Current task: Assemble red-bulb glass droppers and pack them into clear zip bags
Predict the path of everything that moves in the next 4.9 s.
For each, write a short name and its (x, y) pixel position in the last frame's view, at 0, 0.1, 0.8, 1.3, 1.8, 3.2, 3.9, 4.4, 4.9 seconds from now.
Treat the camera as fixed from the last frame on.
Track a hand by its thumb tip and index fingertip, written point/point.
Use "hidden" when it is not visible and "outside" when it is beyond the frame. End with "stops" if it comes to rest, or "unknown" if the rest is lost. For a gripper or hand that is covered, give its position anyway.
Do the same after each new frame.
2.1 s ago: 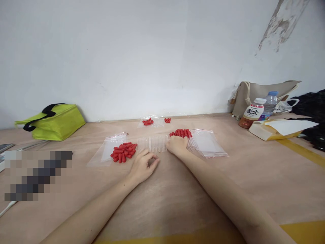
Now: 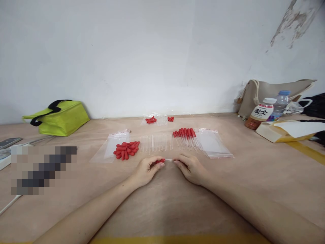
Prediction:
red rubber bulb: (160, 161) (160, 162) (160, 167) (160, 169) (159, 164) hidden hidden hidden hidden
clear glass dropper tube: (170, 160) (170, 161) (171, 166) (170, 167) (169, 164) hidden hidden hidden hidden
red rubber bulb: hidden hidden hidden hidden hidden hidden (121, 145) (142, 144) (162, 162)
clear glass dropper tube: hidden hidden hidden hidden hidden (169, 144) (185, 146) (184, 149) (173, 159)
left hand: (164, 163)/(166, 163) (164, 164)/(166, 165) (166, 170)/(166, 172) (168, 171)/(167, 173) (164, 168)/(165, 158) (162, 167)/(163, 165) (126, 148)/(121, 145) (143, 148)/(144, 147) (166, 166)/(165, 165)
right hand: (178, 162)/(173, 164) (177, 162)/(172, 164) (178, 167)/(175, 170) (174, 169)/(175, 173) (175, 167)/(170, 166) (172, 140)/(174, 140) (188, 150)/(191, 153) (188, 153)/(181, 149) (180, 161)/(176, 162)

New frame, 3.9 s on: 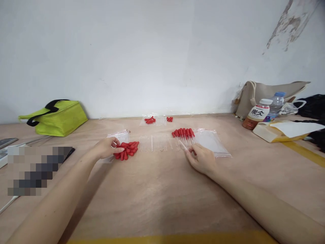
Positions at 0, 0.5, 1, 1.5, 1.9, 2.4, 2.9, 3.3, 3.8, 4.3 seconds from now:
red rubber bulb: (120, 146) (141, 144) (162, 162) (162, 165) (161, 167) (160, 168) (170, 144) (174, 133) (173, 135) hidden
clear glass dropper tube: (184, 146) (183, 149) (173, 159) (171, 164) (171, 165) (170, 167) (177, 149) hidden hidden hidden
left hand: (125, 148)/(120, 146) (142, 148)/(144, 147) (165, 165)/(165, 165) (165, 168)/(167, 169) (165, 169)/(167, 170) (166, 170)/(168, 171) (164, 166)/(164, 156) (164, 168)/(165, 165) stops
right hand: (187, 150)/(190, 153) (187, 153)/(180, 149) (179, 161)/(175, 162) (177, 164)/(172, 166) (178, 164)/(173, 167) (176, 167)/(172, 170) (180, 152)/(179, 155) (175, 135)/(177, 135) (173, 138)/(174, 138) (171, 139)/(172, 141)

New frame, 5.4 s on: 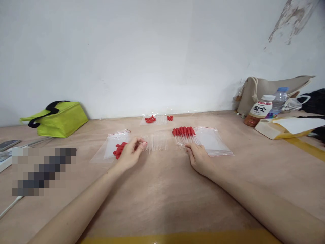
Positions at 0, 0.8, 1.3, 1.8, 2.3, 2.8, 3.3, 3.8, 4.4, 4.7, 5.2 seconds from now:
red rubber bulb: (143, 144) (162, 161) (163, 166) (162, 168) (160, 165) (171, 133) stops
clear glass dropper tube: (183, 145) (173, 159) (172, 164) (171, 166) (169, 164) (175, 139) hidden hidden hidden (174, 143) (174, 143)
red rubber bulb: hidden (138, 153) (138, 153) (138, 153) (138, 153) (138, 153) (138, 153) (138, 150) (139, 150) (155, 155) (164, 158)
clear glass dropper tube: hidden hidden hidden hidden hidden hidden hidden (165, 143) (171, 137) (181, 144) (175, 159)
left hand: (146, 144)/(145, 145) (165, 164)/(164, 159) (166, 166)/(168, 168) (167, 169)/(168, 169) (166, 166)/(166, 166) (161, 162)/(161, 162) (161, 163)/(161, 163) (141, 150)/(137, 151) (143, 149)/(141, 150) (155, 154)/(156, 151) (165, 158)/(164, 157)
right hand: (189, 150)/(184, 148) (178, 160)/(176, 161) (177, 163)/(175, 165) (175, 165)/(174, 169) (171, 166)/(172, 168) (174, 137)/(174, 136) (169, 138)/(171, 138) (167, 140)/(170, 141) (171, 136)/(172, 138) (184, 151)/(179, 145) (182, 162)/(179, 161)

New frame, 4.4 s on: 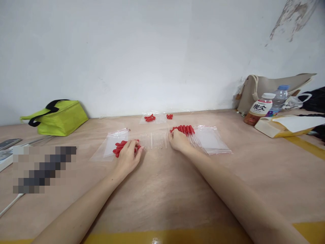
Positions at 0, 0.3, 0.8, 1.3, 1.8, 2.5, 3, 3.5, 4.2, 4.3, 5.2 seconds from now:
red rubber bulb: (138, 148) (154, 153) (163, 156) (165, 160) (163, 163) (163, 166) (163, 168) (172, 136) (170, 133) hidden hidden
clear glass dropper tube: (170, 136) (180, 142) (173, 158) (174, 160) (174, 162) (174, 164) (173, 167) (180, 143) hidden hidden hidden
left hand: (142, 147)/(140, 148) (154, 152)/(155, 150) (164, 156)/(163, 155) (167, 162)/(169, 161) (168, 165)/(169, 164) (169, 166)/(169, 166) (170, 170)/(170, 168) (164, 164)/(164, 154) (164, 166)/(165, 164) (164, 166)/(166, 164) (130, 140)/(129, 139)
right hand: (170, 134)/(172, 136) (183, 149)/(178, 143) (181, 161)/(177, 160) (181, 161)/(176, 161) (182, 162)/(178, 164) (180, 163)/(177, 167) (175, 167)/(176, 173) (178, 144)/(177, 143) (171, 135)/(173, 135) (170, 137)/(172, 136) (190, 149)/(186, 144)

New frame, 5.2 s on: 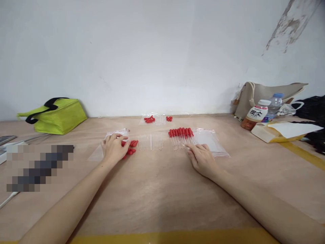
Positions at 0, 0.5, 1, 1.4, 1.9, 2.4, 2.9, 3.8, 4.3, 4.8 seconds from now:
red rubber bulb: (124, 143) (124, 143) (144, 147) (164, 159) (161, 161) (162, 164) (161, 167) (170, 134) (167, 135) (167, 134)
clear glass dropper tube: (185, 145) (181, 149) (180, 151) (174, 156) (171, 161) (171, 163) (170, 166) (174, 141) hidden hidden
left hand: (130, 140)/(129, 139) (131, 139)/(130, 141) (144, 151)/(145, 149) (164, 162)/(166, 158) (164, 162)/(166, 162) (166, 166)/(167, 167) (166, 168)/(167, 167) (161, 163)/(161, 163) stops
right hand: (189, 151)/(185, 146) (186, 153)/(181, 149) (186, 154)/(180, 151) (179, 159)/(175, 159) (176, 162)/(173, 164) (177, 163)/(174, 165) (174, 166)/(171, 168) (174, 139)/(173, 137) (167, 138)/(168, 139) (163, 139)/(164, 140)

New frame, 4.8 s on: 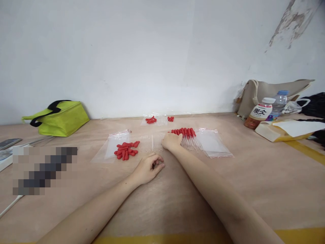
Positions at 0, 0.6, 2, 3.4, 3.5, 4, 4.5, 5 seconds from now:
red rubber bulb: hidden (136, 144) (159, 161) (162, 167) (161, 168) (159, 164) (172, 130) (170, 134)
clear glass dropper tube: (163, 143) (185, 143) (177, 151) (171, 165) (171, 166) (168, 163) (177, 136) hidden
left hand: (163, 165)/(164, 163) (140, 145)/(139, 146) (163, 161)/(162, 162) (167, 168)/(167, 170) (167, 168)/(167, 170) (164, 165)/(165, 166) (161, 163)/(162, 162) (161, 163)/(161, 162)
right hand: (165, 139)/(166, 141) (187, 147)/(188, 148) (184, 155)/(177, 152) (179, 165)/(174, 168) (177, 166)/(174, 169) (171, 165)/(170, 167) (175, 136)/(176, 136) (171, 138)/(172, 138)

